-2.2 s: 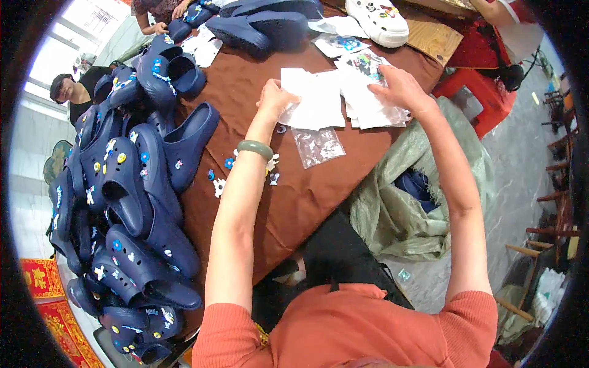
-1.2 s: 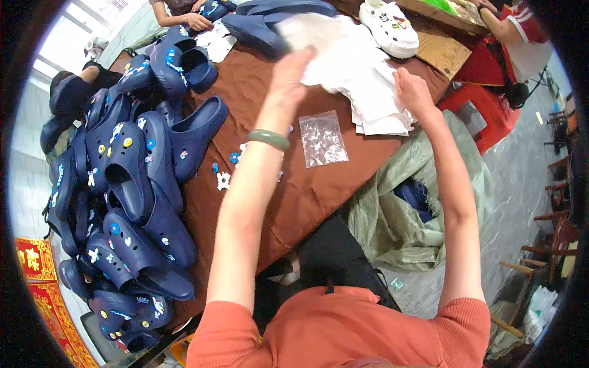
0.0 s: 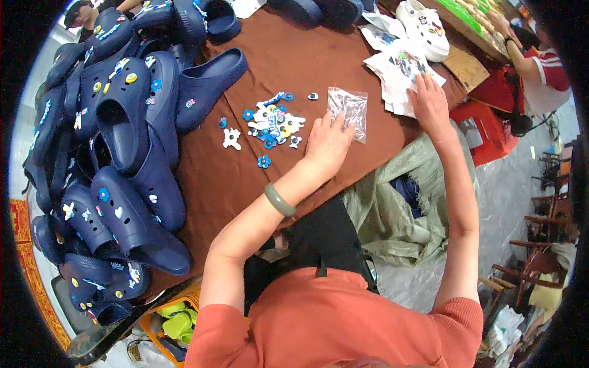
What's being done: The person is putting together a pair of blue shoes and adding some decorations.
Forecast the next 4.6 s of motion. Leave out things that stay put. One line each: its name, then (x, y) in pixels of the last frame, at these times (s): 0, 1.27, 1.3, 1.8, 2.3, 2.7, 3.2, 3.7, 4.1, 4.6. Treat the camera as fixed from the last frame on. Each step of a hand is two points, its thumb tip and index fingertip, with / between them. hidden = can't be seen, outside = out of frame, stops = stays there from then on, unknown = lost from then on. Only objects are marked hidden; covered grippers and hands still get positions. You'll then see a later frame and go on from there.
pile of blue and white shoe charms: (274, 123) (274, 123) (274, 123) (274, 123) (274, 123) (274, 123) (290, 102) (293, 118) (281, 106) (281, 106)
white packet of blue charms: hidden hidden hidden hidden (357, 31) (247, 221) (211, 236) (213, 191) (247, 136) (247, 150)
left hand: (347, 138)/(349, 125) (273, 214)/(274, 212) (274, 215)/(275, 212) (278, 216)/(277, 213) (279, 212)/(275, 209) (245, 241)/(247, 228) (211, 252)/(207, 234) (204, 208)/(206, 186) (207, 134)/(198, 130) (246, 154)/(248, 155)
right hand: (413, 88)/(420, 76) (395, 131)/(393, 125) (399, 87)/(396, 79) (401, 14)/(405, 19) (381, 17)/outside (267, 190)/(263, 174) (236, 127)/(229, 114) (259, 94)/(261, 96) (258, 138)/(261, 139) (256, 165)/(263, 164)

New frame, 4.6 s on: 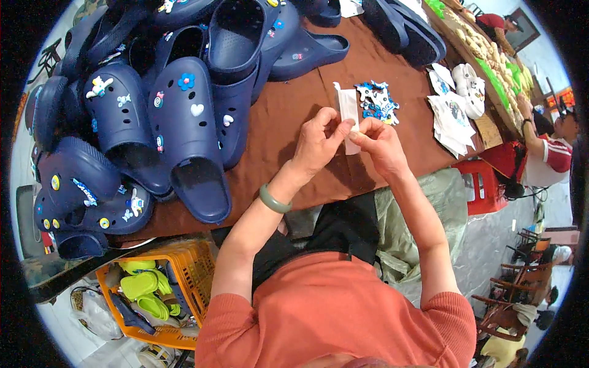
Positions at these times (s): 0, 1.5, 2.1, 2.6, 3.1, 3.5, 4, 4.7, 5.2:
white packet of blue charms: (348, 118) (350, 120) (330, 119) (327, 122) (331, 122) (338, 136) (343, 143) (364, 135) (366, 107)
left hand: (346, 121)/(340, 124) (351, 129)/(353, 130) (337, 125)/(339, 128) (343, 124)/(341, 130) (335, 115)/(332, 125) (350, 137)/(348, 137) (330, 128)/(323, 134) (366, 117)/(358, 111) (368, 112)/(336, 79)
right hand: (353, 133)/(359, 135) (359, 116)/(354, 129) (344, 136)/(346, 122) (340, 140)/(338, 126) (346, 134)/(341, 123) (340, 121)/(340, 130) (352, 135)/(352, 137) (367, 148)/(363, 136) (376, 118)/(371, 98)

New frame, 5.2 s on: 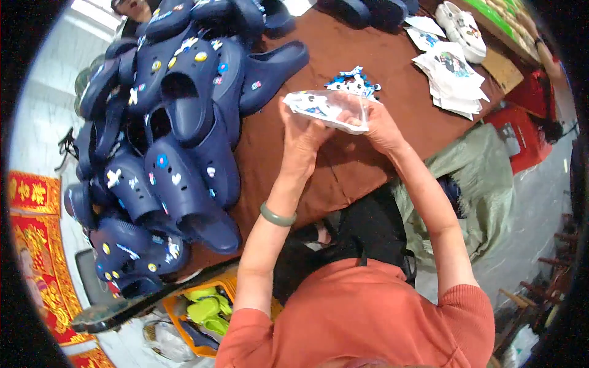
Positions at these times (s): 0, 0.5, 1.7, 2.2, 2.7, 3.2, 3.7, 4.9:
white packet of blue charms: (327, 110) (335, 88) (322, 74) (332, 108) (331, 122) (350, 121) (449, 76) hidden
left hand: (319, 120)/(291, 94) (332, 69)/(311, 52) (311, 70)/(299, 33) (306, 104)/(308, 75) (311, 104)/(313, 100) (323, 113)/(323, 107) (434, 53)/(431, 53) (426, 75)/(426, 81)
right hand: (343, 118)/(334, 96) (343, 101)/(342, 82) (352, 100)/(349, 91) (352, 105)/(352, 100) (348, 104)/(346, 100) (379, 70)/(375, 62) (465, 73)/(469, 77) (468, 64)/(473, 58)

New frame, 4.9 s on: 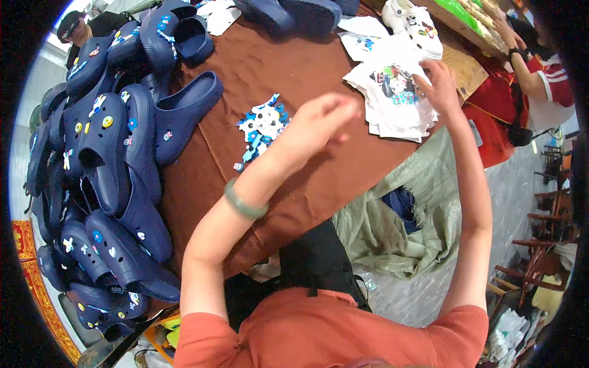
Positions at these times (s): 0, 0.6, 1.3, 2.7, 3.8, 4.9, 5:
white packet of blue charms: (363, 26) (367, 8) (228, 174) (205, 224) (185, 264) (187, 219) (186, 214)
left hand: (352, 107)/(355, 110) (216, 185)/(222, 180) (243, 224)/(215, 156) (227, 237)/(214, 209) (207, 246)/(212, 255) (199, 230)/(204, 225) (193, 225)/(208, 202)
right hand: (417, 73)/(425, 64) (382, 16)/(383, 10) (265, 125)/(250, 87) (229, 216)/(237, 221) (213, 267)/(214, 251) (213, 200)/(212, 194) (213, 199)/(210, 193)

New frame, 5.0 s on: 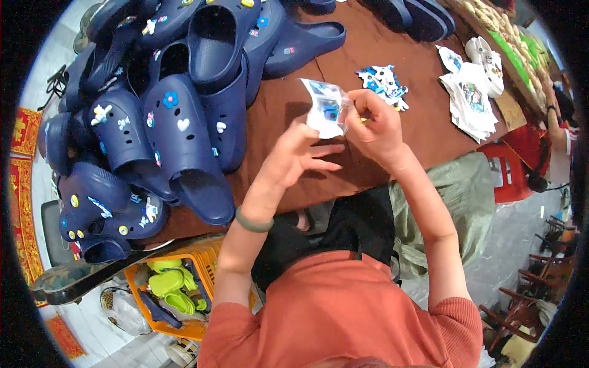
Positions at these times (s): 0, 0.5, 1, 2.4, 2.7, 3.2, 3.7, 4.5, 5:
white packet of blue charms: (326, 107) (367, 80) (383, 58) (382, 48) (394, 48) (371, 21) (354, 61) (486, 88) (485, 86)
left hand: (317, 124)/(324, 115) (346, 55)/(356, 62) (338, 31)/(344, 33) (369, 47)/(360, 46) (375, 40)/(367, 35) (350, 23)/(344, 17) (337, 64)/(335, 57) (461, 85)/(463, 82) (464, 95)/(461, 87)
right hand: (347, 109)/(349, 102) (368, 98)/(376, 81) (383, 79)/(377, 73) (375, 70)/(368, 62) (380, 72)/(372, 64) (365, 80)/(360, 72) (390, 72)/(394, 64) (490, 98)/(479, 93) (469, 95)/(475, 85)

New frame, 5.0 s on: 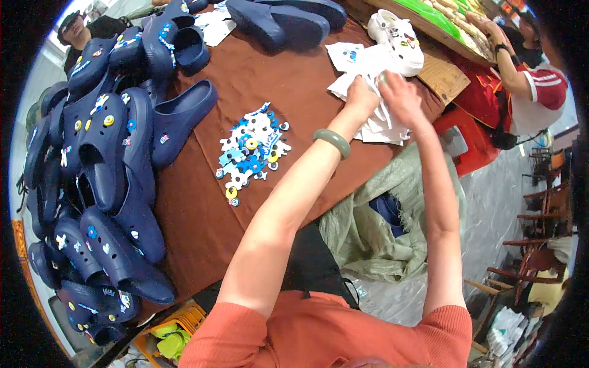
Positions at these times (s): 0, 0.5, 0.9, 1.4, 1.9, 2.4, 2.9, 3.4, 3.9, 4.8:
white packet of blue charms: (379, 78) (373, 88) (355, 105) stops
white packet of blue charms: (347, 57) (347, 57) (345, 47) (327, 50) (205, 189) (193, 193) (202, 212) (208, 212) (199, 217) (204, 216)
left hand: (374, 91)/(369, 83) (315, 201)/(298, 157) (256, 180)/(223, 161) (261, 173)/(224, 157) (177, 173)/(210, 153) (180, 184)/(188, 161) (206, 206)/(204, 195) (216, 216)/(211, 201) (220, 206)/(221, 201) (224, 209)/(228, 210)
right hand: (379, 89)/(387, 72) (384, 93)/(384, 73) (334, 58)/(353, 56) (341, 46)/(344, 45) (250, 182)/(234, 179) (224, 171)/(221, 170) (215, 203)/(214, 196) (232, 207)/(233, 203) (230, 216)/(237, 216) (230, 216)/(240, 217)

